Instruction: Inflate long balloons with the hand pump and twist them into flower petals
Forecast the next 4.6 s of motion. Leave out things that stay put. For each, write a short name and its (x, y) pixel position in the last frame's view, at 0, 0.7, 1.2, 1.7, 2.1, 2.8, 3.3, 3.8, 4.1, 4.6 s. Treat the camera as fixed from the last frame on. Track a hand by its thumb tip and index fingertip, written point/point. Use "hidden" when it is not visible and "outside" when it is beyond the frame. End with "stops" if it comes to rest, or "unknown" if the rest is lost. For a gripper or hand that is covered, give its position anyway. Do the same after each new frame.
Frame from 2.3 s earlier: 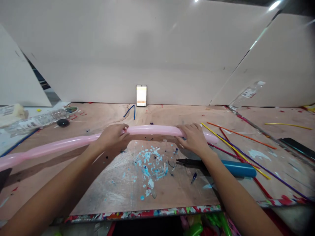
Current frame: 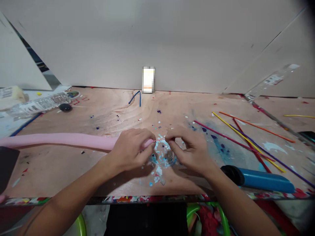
long inflated pink balloon: (74, 140) (77, 145) (76, 146) (78, 138) (78, 121) (73, 114) (72, 116) (67, 126) (62, 121) (64, 118)
left hand: (153, 145)/(154, 144) (154, 147)/(156, 148) (154, 148)/(156, 148) (155, 148)/(158, 143) (154, 146)/(158, 144) (154, 144)/(156, 143) (154, 145)/(155, 144) (153, 145)/(156, 141) (152, 149)/(155, 148) (146, 139)/(148, 139)
right hand: (170, 140)/(165, 141) (162, 146)/(156, 145) (161, 147)/(158, 148) (162, 149)/(160, 150) (162, 147)/(159, 147) (161, 145)/(158, 147) (160, 145)/(157, 146) (158, 148)/(156, 151) (156, 150)/(155, 153) (162, 141)/(163, 136)

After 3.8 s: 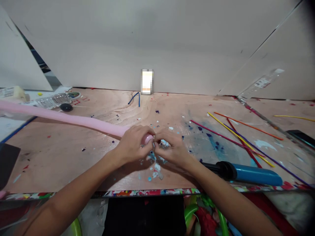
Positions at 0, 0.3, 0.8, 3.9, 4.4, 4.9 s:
long inflated pink balloon: (74, 120) (69, 115) (72, 113) hidden hidden hidden
left hand: (152, 141)/(155, 136) (151, 144)/(154, 143) (145, 135)/(147, 134) (140, 137)/(143, 136) (140, 137)/(144, 136) (150, 128)/(151, 129)
right hand: (156, 143)/(155, 146) (155, 145)/(154, 147) (161, 137)/(161, 132) unknown

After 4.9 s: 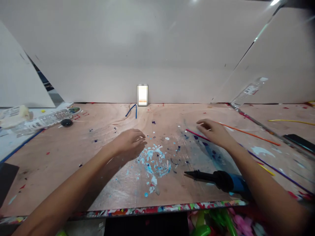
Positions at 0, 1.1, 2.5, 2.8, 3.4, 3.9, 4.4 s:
uninflated magenta balloon: (198, 135) (152, 141) (80, 134) stops
uninflated yellow balloon: (263, 167) (263, 167) (213, 122) (155, 157) (152, 178) (156, 173) (156, 176)
left hand: (145, 141)/(147, 141) (148, 118)/(147, 118) (136, 144)/(141, 146) (151, 158)/(161, 156) (146, 178)/(163, 150) (150, 183)/(156, 141) (151, 182)/(153, 138)
right hand: (193, 130)/(195, 129) (153, 128)/(150, 128) (213, 119)/(214, 121) (157, 148)/(155, 140) (151, 156)/(149, 153) (157, 153)/(149, 149) (156, 154)/(150, 152)

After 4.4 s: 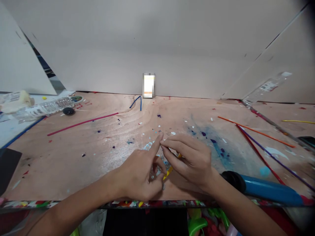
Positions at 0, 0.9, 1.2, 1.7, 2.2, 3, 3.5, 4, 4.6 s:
uninflated yellow balloon: (167, 173) (167, 176) (170, 166) (156, 154) (153, 156) (137, 131) (127, 142) (125, 145) (126, 145)
left hand: (159, 178)/(164, 132) (160, 157)/(161, 131) (159, 147)/(158, 154) (163, 156)/(161, 159) (156, 155)/(161, 153) (134, 132)/(133, 131) (154, 154)/(158, 137) (153, 154)/(158, 139) (157, 155)/(157, 156)
right hand: (167, 149)/(161, 147) (165, 142)/(164, 143) (172, 128)/(163, 130) (176, 122)/(164, 124) (175, 129)/(179, 135) (161, 135)/(158, 143) (155, 146)/(152, 148) (156, 139)/(156, 150) (180, 137)/(159, 126)

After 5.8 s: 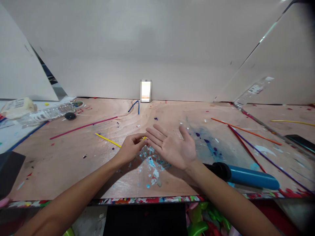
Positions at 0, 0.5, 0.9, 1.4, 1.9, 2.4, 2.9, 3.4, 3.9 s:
uninflated yellow balloon: (119, 146) (118, 146) (117, 144) (112, 142) (112, 141) (115, 142) (115, 141) (136, 127) (146, 102)
blue and black hand pump: (236, 175) (236, 175) (236, 175) (224, 161) (180, 145) (186, 147) (186, 147) (157, 142) (145, 123)
left hand: (149, 139)/(151, 139) (146, 137)/(150, 139) (147, 139)/(149, 135) (143, 137)/(145, 138) (144, 141)/(146, 140) (146, 143)/(147, 142) (146, 143)/(147, 142) (150, 95)/(146, 96) (163, 85)/(159, 88)
right hand: (180, 124)/(156, 125) (184, 124)/(155, 126) (174, 149)/(156, 135) (192, 155)/(188, 151) (161, 146)/(159, 140) (162, 148)/(159, 141) (160, 147)/(156, 137) (152, 111)/(145, 108) (163, 94)/(163, 85)

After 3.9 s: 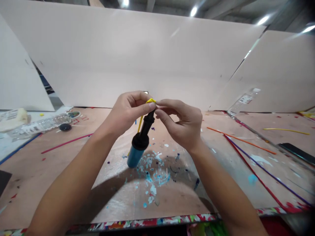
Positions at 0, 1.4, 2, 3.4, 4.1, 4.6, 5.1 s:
uninflated yellow balloon: (141, 121) (155, 106) (154, 106) (146, 112) (145, 113) (148, 113) (147, 117)
blue and black hand pump: (140, 143) (145, 129) (140, 135) (136, 142) stops
left hand: (157, 105)/(153, 107) (159, 121)/(155, 114) (155, 119)/(152, 118) (144, 115)/(148, 116) (144, 118)/(148, 120) (144, 118)/(149, 119) (144, 122)/(147, 124)
right hand: (158, 113)/(156, 105) (162, 104)/(160, 106) (159, 110)/(156, 108) (156, 117)/(147, 116) (156, 119)/(145, 118) (153, 118)/(148, 119) (152, 122)/(148, 125)

